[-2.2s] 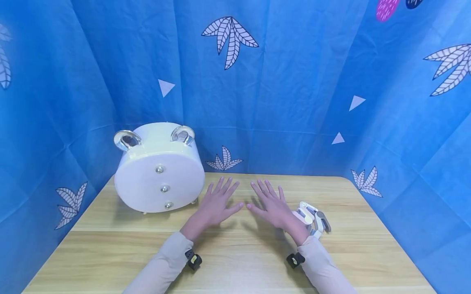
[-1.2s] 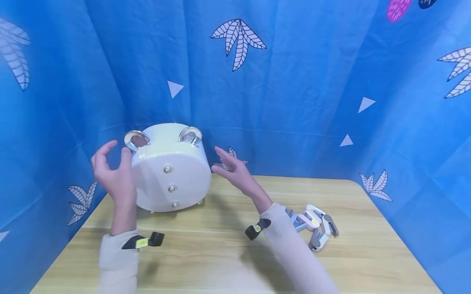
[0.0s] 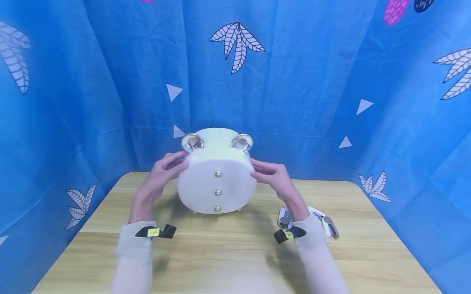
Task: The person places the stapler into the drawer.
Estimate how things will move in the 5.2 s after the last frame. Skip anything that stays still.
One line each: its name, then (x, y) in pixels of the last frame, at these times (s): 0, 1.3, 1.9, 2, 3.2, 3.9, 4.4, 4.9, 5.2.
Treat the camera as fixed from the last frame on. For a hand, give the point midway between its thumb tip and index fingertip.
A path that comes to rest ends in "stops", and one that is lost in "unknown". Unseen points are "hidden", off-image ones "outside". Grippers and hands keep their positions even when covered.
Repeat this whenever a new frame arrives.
white bear-eared drawer organizer: (217, 171) (237, 168) stops
white arch-front drawer: (218, 172) (238, 169) (238, 169) (238, 169) (236, 190) stops
white rectangular drawer: (218, 193) (236, 189) (227, 190) (227, 190) hidden hidden hidden hidden hidden
left hand: (184, 158) (206, 154) stops
right hand: (247, 168) (269, 159) (231, 173) (231, 173) (230, 204) (282, 188) (283, 217) (281, 217) (282, 213)

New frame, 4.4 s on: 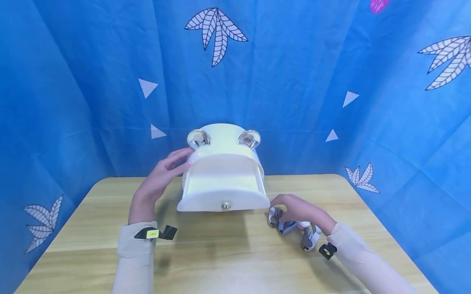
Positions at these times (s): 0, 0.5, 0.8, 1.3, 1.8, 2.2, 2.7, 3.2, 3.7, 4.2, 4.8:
gray mini stapler: (274, 217) (272, 213) (274, 209) (283, 173) (257, 167) (241, 174) (238, 180) stops
right hand: (272, 215) (270, 215) (272, 210) (281, 175) (255, 168) (239, 177) (237, 184) (237, 182) (273, 172) (286, 206) (284, 224)

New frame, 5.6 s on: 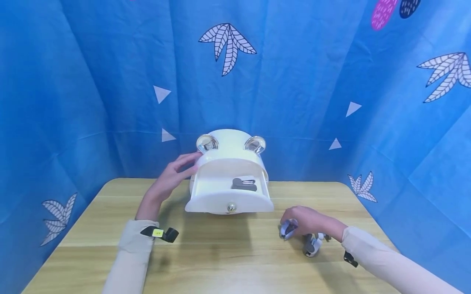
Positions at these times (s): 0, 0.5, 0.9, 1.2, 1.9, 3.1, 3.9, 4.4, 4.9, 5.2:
white arch-front drawer: (230, 196) (230, 196) (230, 196) (230, 196) (230, 196) (230, 196) (231, 198) (232, 191) (232, 183) (232, 178)
blue mini stapler: (288, 229) (287, 212) (272, 171) (241, 165) (217, 182) (223, 189) stops
right hand: (284, 232) (286, 214) (273, 174) (241, 169) (220, 185) (221, 195) (226, 219) (225, 208) (226, 197) (226, 190)

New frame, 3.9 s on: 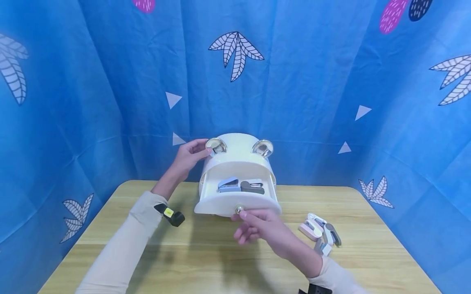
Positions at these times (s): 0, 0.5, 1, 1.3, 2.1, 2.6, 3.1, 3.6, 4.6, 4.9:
white arch-front drawer: (238, 199) (239, 192) (239, 185) (239, 180) (239, 176) stops
white rectangular drawer: hidden hidden (230, 199) (230, 199) (230, 199) (230, 199) (235, 197) (236, 200) (238, 213) (238, 212)
right hand: (232, 219) (232, 209) (233, 198) (232, 191) (233, 183) (237, 199) (231, 199) (231, 207) (234, 230) (241, 231)

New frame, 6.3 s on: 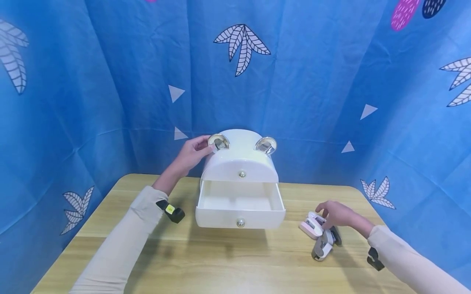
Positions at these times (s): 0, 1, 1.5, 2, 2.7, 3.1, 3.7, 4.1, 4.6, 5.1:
pink and white mini stapler: (316, 218) (312, 215) (309, 214) (312, 208) (311, 178) (292, 171) (259, 191) (254, 198) (253, 199) (254, 202)
right hand: (318, 221) (311, 217) (308, 216) (311, 209) (309, 179) (289, 173) (259, 197) (256, 201) (250, 202) (252, 196)

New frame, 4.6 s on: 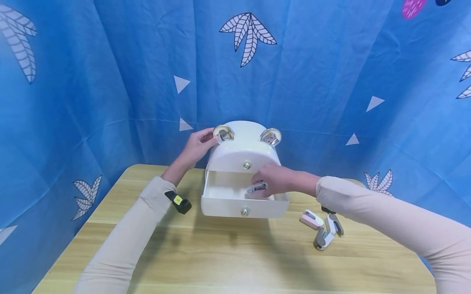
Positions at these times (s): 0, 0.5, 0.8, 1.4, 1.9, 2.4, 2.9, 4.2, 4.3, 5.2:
pink and white mini stapler: (311, 220) (311, 220) (311, 220) (311, 220) (311, 220) (312, 219) (313, 202) (241, 173) (236, 176) (224, 188)
right hand: (254, 193) (256, 187) (260, 183) (305, 184) (311, 214) (312, 226) (312, 208) (245, 179) (240, 181) (226, 190)

